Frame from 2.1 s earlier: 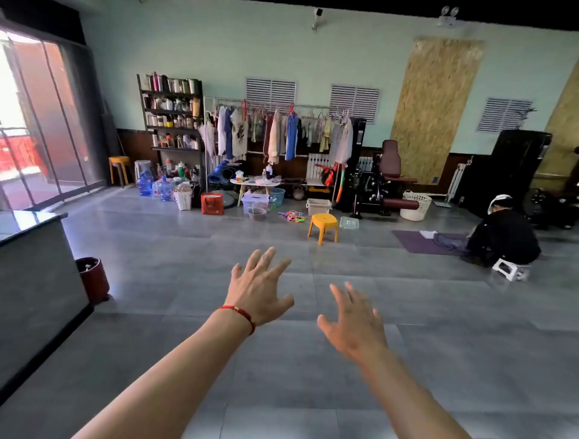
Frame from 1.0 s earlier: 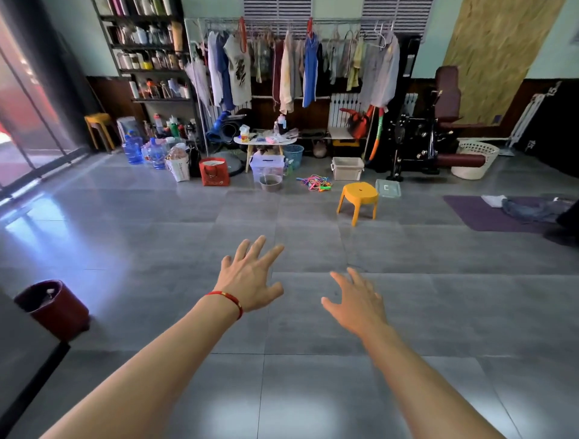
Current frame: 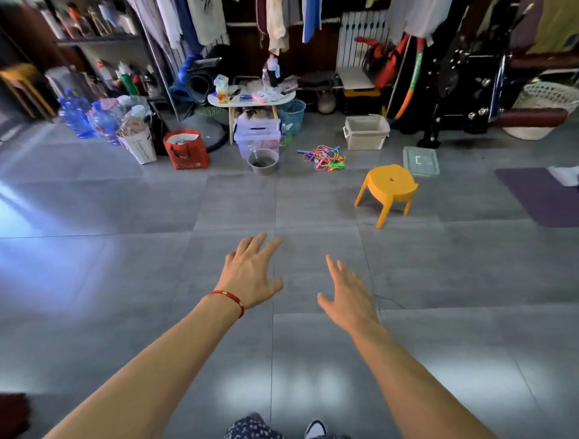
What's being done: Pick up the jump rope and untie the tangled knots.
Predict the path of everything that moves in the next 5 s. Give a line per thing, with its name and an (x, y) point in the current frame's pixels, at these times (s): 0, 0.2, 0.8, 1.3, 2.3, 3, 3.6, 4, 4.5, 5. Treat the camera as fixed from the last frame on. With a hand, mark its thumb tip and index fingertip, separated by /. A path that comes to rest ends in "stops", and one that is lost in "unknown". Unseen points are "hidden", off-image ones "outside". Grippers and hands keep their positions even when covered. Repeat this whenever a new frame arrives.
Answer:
green-handled jump rope: (335, 166) (335, 166) (335, 166) (335, 166) (335, 166) (335, 166) (341, 160) (343, 145) (323, 133) (336, 129)
left hand: (280, 279)/(279, 236) (296, 221)/(295, 188) (321, 117)/(320, 105) (338, 84)/(331, 78) (330, 88)/(319, 96) (337, 147)/(330, 146) (342, 144)/(340, 147) (347, 136)/(347, 138) (326, 130)/(326, 129) (345, 119)/(338, 116)
right hand: (318, 294)/(331, 257) (327, 237)/(339, 215) (339, 153)/(352, 142) (355, 111)/(362, 104) (357, 96)/(356, 99) (344, 165)/(339, 165) (348, 159)/(345, 158) (355, 141)/(352, 138) (346, 119)/(347, 122) (342, 121)/(347, 119)

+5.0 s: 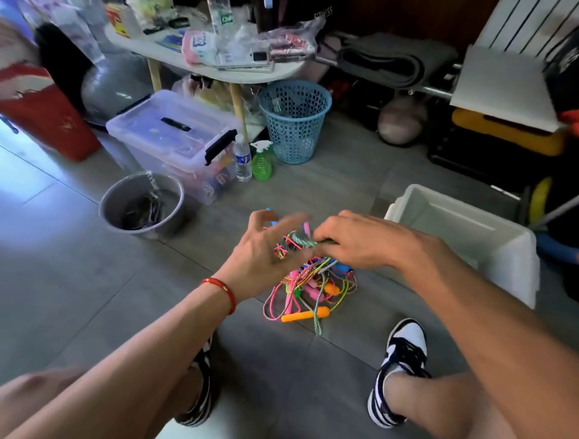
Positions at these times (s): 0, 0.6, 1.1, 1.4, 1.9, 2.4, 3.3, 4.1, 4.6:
green-handled jump rope: (304, 242) (285, 250) (302, 254) (287, 233) (284, 279) (260, 204) (268, 194) (272, 309) (281, 297)
tangled bunch of colorful jump ropes: (309, 281) (309, 281) (309, 281) (309, 281) (324, 298) (334, 281) (322, 274) (314, 264) (290, 252)
left hand: (315, 253)/(307, 213) (235, 279)/(230, 296) (260, 258)/(259, 285) (211, 278)/(213, 297) (316, 294)/(307, 276) (194, 212)/(196, 213) (257, 192)/(262, 210) (312, 215)/(308, 227) (270, 200)/(276, 214)
right hand: (309, 246)/(331, 251) (369, 220)/(371, 234) (327, 266)/(351, 271) (367, 222)/(365, 239) (301, 260)/(314, 266) (366, 234)/(364, 244) (339, 237)/(346, 248) (330, 248)/(335, 219) (366, 205)/(361, 208)

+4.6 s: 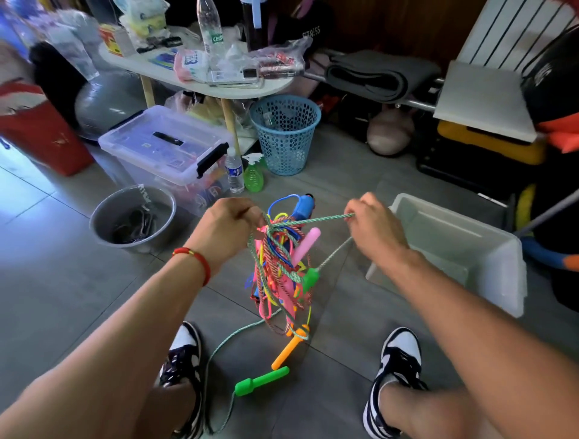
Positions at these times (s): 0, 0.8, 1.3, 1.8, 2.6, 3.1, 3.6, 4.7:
green-handled jump rope: (271, 308) (260, 319) (252, 355) (246, 335) (251, 346) (250, 374) (275, 339) (343, 230)
tangled bunch of colorful jump ropes: (282, 262) (303, 298) (279, 282) (315, 263) (320, 296) (292, 304) (288, 266) (285, 257)
left hand: (257, 212)/(263, 226) (302, 261)/(298, 267) (292, 239)/(273, 257) (226, 262)/(216, 278) (312, 292)/(306, 268) (285, 258)/(284, 267) (268, 223)/(271, 234) (242, 221)/(248, 220)
right hand: (353, 215)/(348, 218) (316, 217)/(291, 211) (282, 254)/(297, 246) (324, 226)/(327, 227) (314, 265)/(315, 261) (303, 282)/(326, 274) (311, 281)/(306, 282) (423, 183)/(412, 193)

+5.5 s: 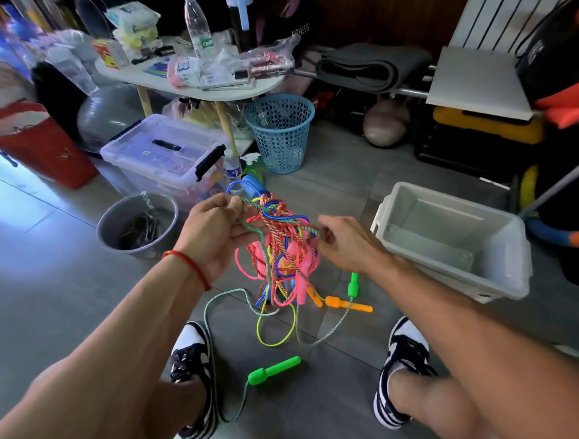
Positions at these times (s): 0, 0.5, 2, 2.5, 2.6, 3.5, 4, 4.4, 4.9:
green-handled jump rope: (271, 312) (303, 232) (316, 226) (317, 237) (321, 234) (327, 239) (340, 240) (343, 233) (316, 244)
tangled bunch of colorful jump ropes: (282, 246) (288, 292) (259, 301) (287, 303) (290, 302) (314, 279) (324, 300) (301, 290) (285, 284)
left hand: (241, 201)/(246, 206) (281, 239)/(275, 245) (262, 212)/(270, 228) (271, 217)/(268, 230) (288, 238)/(274, 218) (298, 218)/(293, 231) (345, 244)/(327, 250) (306, 233)/(301, 238) (274, 217)/(293, 198)
right hand: (313, 239)/(324, 239) (312, 194)/(321, 200) (390, 155)/(391, 172) (363, 230)/(370, 236) (352, 210)/(356, 223) (340, 176)/(357, 191) (335, 173)/(345, 194) (364, 221)/(375, 237) (389, 262)/(391, 252)

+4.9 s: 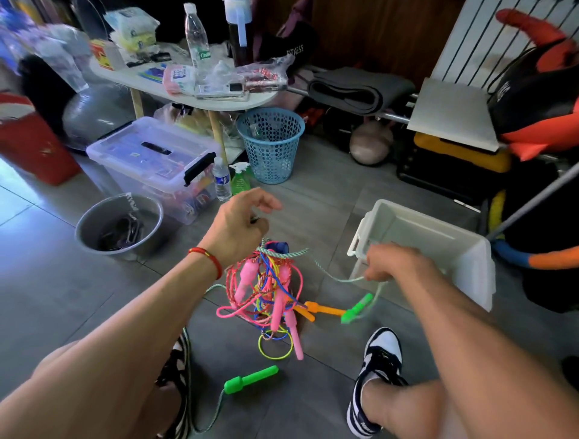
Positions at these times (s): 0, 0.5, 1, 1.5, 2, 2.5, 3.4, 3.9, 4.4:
green-handled jump rope: (299, 254) (284, 247) (304, 239) (320, 247) (260, 269) (261, 233) (244, 279) (258, 219) (251, 319)
tangled bunch of colorful jump ropes: (267, 290) (280, 287) (259, 267) (272, 271) (278, 282) (289, 295) stops
left hand: (260, 226)/(279, 210) (244, 241)/(255, 237) (214, 231)/(218, 238) (227, 232)/(229, 243) (289, 203)/(298, 215) (189, 247)/(184, 240) (235, 243)/(224, 219) (190, 175)/(207, 187) (295, 255)/(288, 256)
right hand: (366, 274)/(369, 265) (304, 241)/(301, 241) (369, 234)/(364, 235) (387, 237)/(384, 246) (276, 250)/(275, 245) (315, 215)/(318, 230) (303, 216)/(310, 235) (325, 276)/(332, 283) (289, 247)/(302, 250)

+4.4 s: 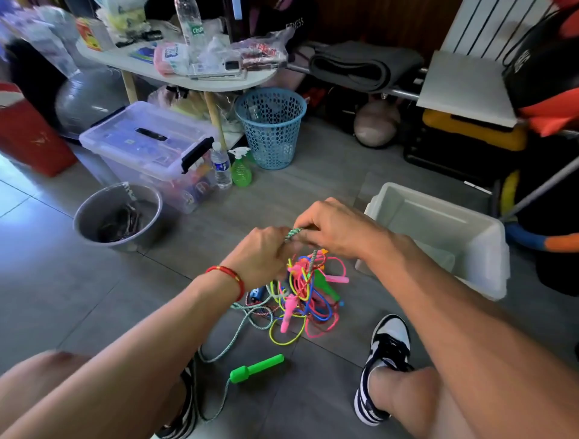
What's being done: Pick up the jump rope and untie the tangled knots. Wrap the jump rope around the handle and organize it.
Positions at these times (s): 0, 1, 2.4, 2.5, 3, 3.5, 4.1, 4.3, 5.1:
green-handled jump rope: (253, 312) (249, 250) (212, 321) (194, 328) (210, 327) (231, 312) (274, 287) (276, 298) (287, 288)
tangled bunch of colorful jump ropes: (306, 290) (302, 287) (317, 295) stops
left hand: (299, 243)/(292, 244) (248, 192)/(263, 211) (218, 351)/(214, 357) (193, 352)/(196, 351) (195, 333)/(194, 337) (216, 314)/(214, 312) (271, 323)/(286, 299) (271, 341)/(285, 313) (280, 324)/(287, 325)
right hand: (292, 235)/(306, 238) (328, 259)/(314, 249) (207, 289)/(220, 314) (212, 297)/(222, 330) (266, 380)/(256, 376) (233, 350)/(238, 338) (280, 305)/(297, 300) (327, 230)/(323, 220) (288, 222)/(292, 241)

